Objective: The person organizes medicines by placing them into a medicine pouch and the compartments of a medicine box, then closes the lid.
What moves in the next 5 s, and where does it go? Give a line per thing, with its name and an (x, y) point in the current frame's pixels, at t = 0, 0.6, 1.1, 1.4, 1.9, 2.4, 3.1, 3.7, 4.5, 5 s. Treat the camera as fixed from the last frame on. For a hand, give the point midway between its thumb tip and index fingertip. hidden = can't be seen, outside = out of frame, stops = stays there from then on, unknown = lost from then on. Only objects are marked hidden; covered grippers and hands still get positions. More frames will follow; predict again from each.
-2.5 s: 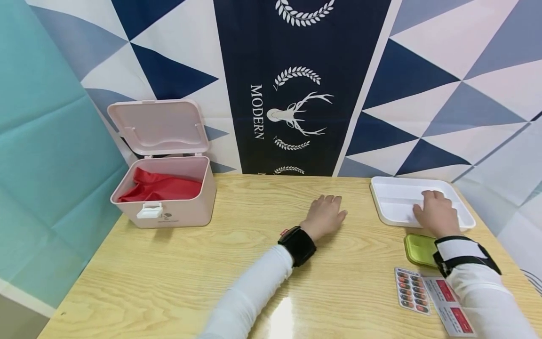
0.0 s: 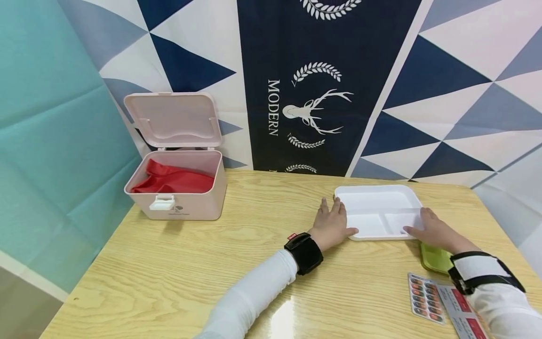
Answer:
white compartment tray: (379, 211) (359, 218) (338, 222) (329, 227) (314, 235) (308, 239) stops
capsule blister pack: (426, 299) (426, 299) (426, 299) (426, 299) (426, 299) (426, 299) (426, 299) (423, 296) (411, 294) (395, 275)
left hand: (359, 217) (335, 222) (312, 226) (302, 228) unknown
right hand: (423, 217) (400, 223) (380, 233) (371, 239) (358, 249) (353, 254) (409, 283) (423, 294) (416, 281) (404, 259)

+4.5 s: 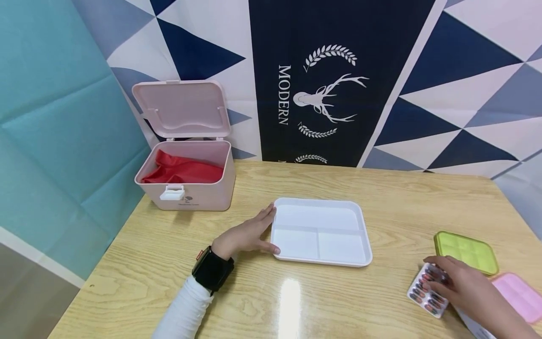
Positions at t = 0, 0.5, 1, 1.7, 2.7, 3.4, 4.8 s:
capsule blister pack: (429, 289) (413, 269) (389, 238) (347, 244) (338, 250) stops
green pill case: (466, 252) (466, 252) (466, 252) (466, 252) (466, 252) (456, 250) (397, 214)
right hand: (432, 275) (421, 253) (403, 226) (363, 235) (385, 237) (443, 251) (393, 217)

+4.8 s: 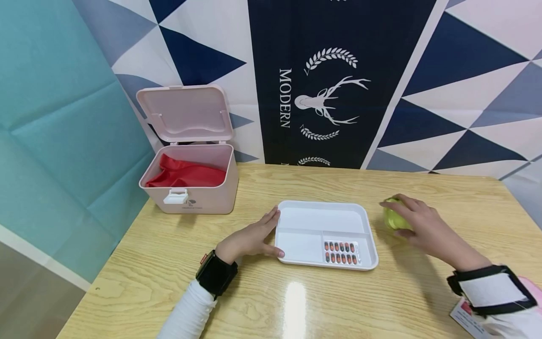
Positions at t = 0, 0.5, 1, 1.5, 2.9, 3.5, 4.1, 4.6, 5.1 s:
green pill case: (401, 216) (355, 208) (342, 212) (342, 215) (340, 219) stops
pink pill case: (531, 290) (531, 290) (531, 290) (531, 290) (531, 290) (531, 290) (531, 290) (490, 274) (478, 269)
right hand: (397, 219) (352, 212) (339, 216) (340, 219) (335, 222) (396, 231) unknown

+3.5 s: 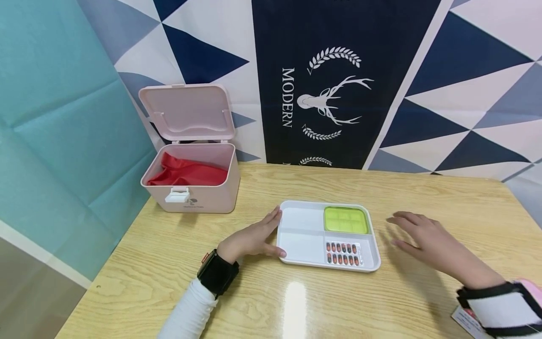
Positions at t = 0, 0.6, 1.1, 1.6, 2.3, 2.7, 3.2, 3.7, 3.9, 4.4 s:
pink pill case: (532, 290) (532, 290) (494, 276) (481, 270) (388, 224) (339, 217) (308, 215) stops

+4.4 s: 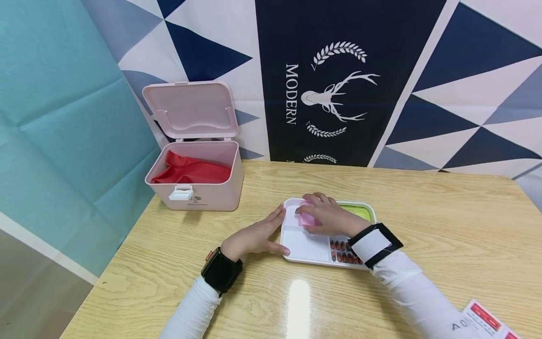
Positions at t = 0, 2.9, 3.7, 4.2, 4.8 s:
red and white sachet strip: (492, 325) (484, 322) (433, 276) (357, 240) (312, 232)
right hand: (310, 221) (485, 316) (436, 263) (364, 232) (320, 222)

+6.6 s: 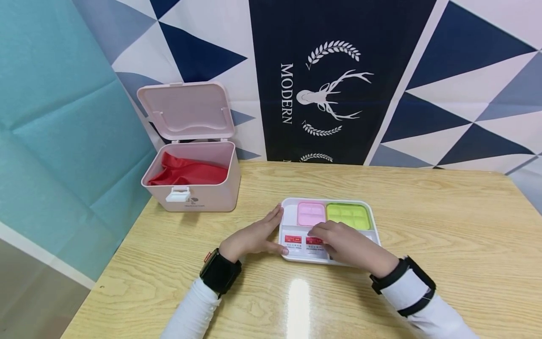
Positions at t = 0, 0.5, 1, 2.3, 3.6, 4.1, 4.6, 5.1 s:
white compartment tray: (329, 232) (329, 232) (329, 232) (325, 226) (249, 168) (203, 162) (190, 157) (187, 157)
right hand: (325, 241) (369, 235) (384, 232) (380, 226) (307, 169) (253, 169) (230, 167) (228, 165)

